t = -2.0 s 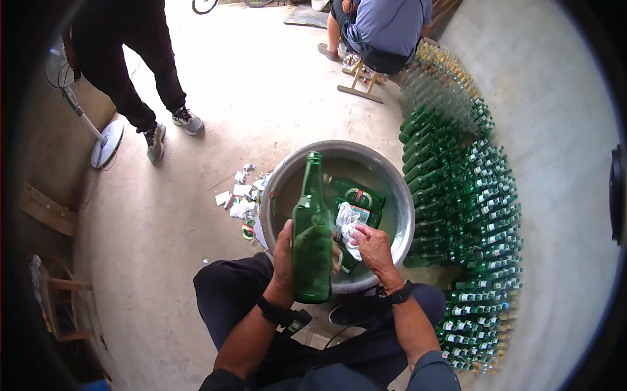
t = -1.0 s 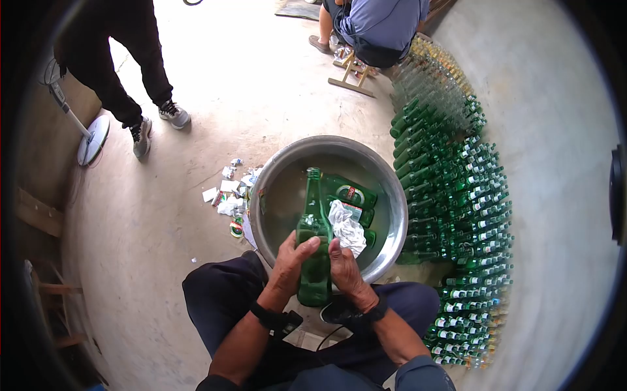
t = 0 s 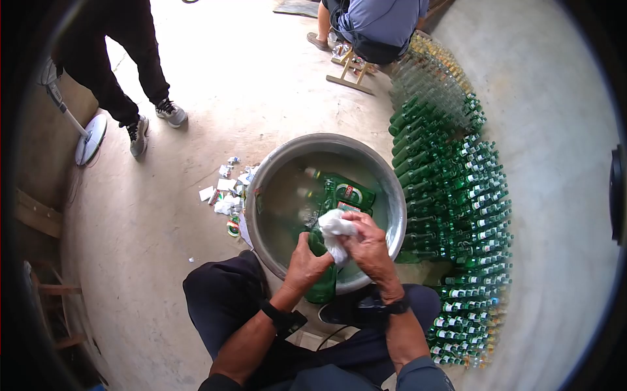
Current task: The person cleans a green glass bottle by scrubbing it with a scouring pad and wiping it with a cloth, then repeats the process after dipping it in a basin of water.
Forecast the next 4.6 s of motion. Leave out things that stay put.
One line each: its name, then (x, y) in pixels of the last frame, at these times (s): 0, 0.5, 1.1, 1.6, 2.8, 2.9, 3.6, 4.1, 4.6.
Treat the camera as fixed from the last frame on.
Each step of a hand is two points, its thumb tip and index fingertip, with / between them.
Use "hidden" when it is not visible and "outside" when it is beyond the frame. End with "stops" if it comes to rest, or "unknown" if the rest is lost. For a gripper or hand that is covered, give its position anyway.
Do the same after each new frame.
green glass bottle: (323, 249) (335, 251) (344, 242) (334, 239) (336, 245) (336, 246) (337, 249) stops
white cloth: (336, 231) (350, 201) (355, 220) (364, 215) (371, 221) (369, 222) (366, 222) (362, 229) (370, 227)
left hand: (335, 248)/(318, 236) (351, 259)/(324, 239) (356, 254)/(332, 234) (348, 243)/(325, 228) (349, 253)/(321, 235) (348, 253)/(321, 235) (350, 254)/(322, 236) stops
right hand: (339, 234)/(341, 219) (344, 193)/(352, 182) (352, 206)/(346, 214) (384, 205)/(362, 207) (364, 212)/(364, 215) (365, 213)/(360, 219) (360, 215)/(358, 210) (360, 213)/(354, 225) (383, 208)/(366, 217)

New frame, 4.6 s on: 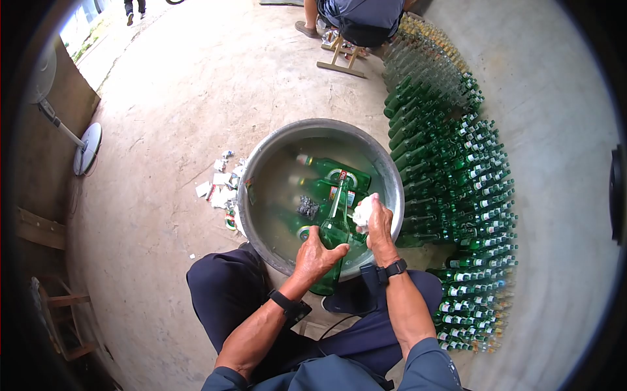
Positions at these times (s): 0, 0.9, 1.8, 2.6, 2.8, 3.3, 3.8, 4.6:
white cloth: (364, 211) (340, 222) (359, 215) (359, 249) (364, 258) (367, 234) (367, 232) (361, 183)
left hand: (346, 245)/(318, 227) (350, 242)/(330, 220) (337, 257)/(342, 221) (333, 252)/(337, 217) (336, 250)/(337, 216) (341, 258)/(348, 226) (328, 240)/(334, 223) (324, 228)/(347, 233)
right hand: (377, 191)/(360, 202) (338, 232)/(336, 209) (361, 211)/(351, 205) (365, 233)/(358, 240) (372, 236)/(360, 241) (376, 210)/(369, 219) (362, 230)/(363, 212) (364, 182)/(370, 168)

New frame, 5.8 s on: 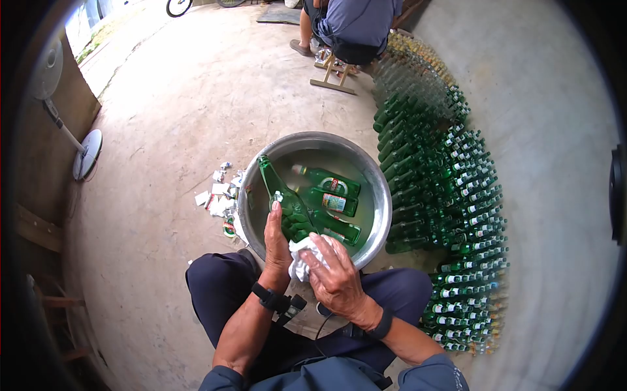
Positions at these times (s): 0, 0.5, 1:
green glass bottle: (293, 213) (319, 231) (343, 255)
white cloth: (306, 257) (342, 212) (345, 207)
left hand: (273, 202)/(290, 202) (304, 208)/(326, 212) (333, 229)/(354, 248)
right hand: (315, 268)/(306, 249) (324, 223)/(331, 214) (352, 203)/(342, 204)

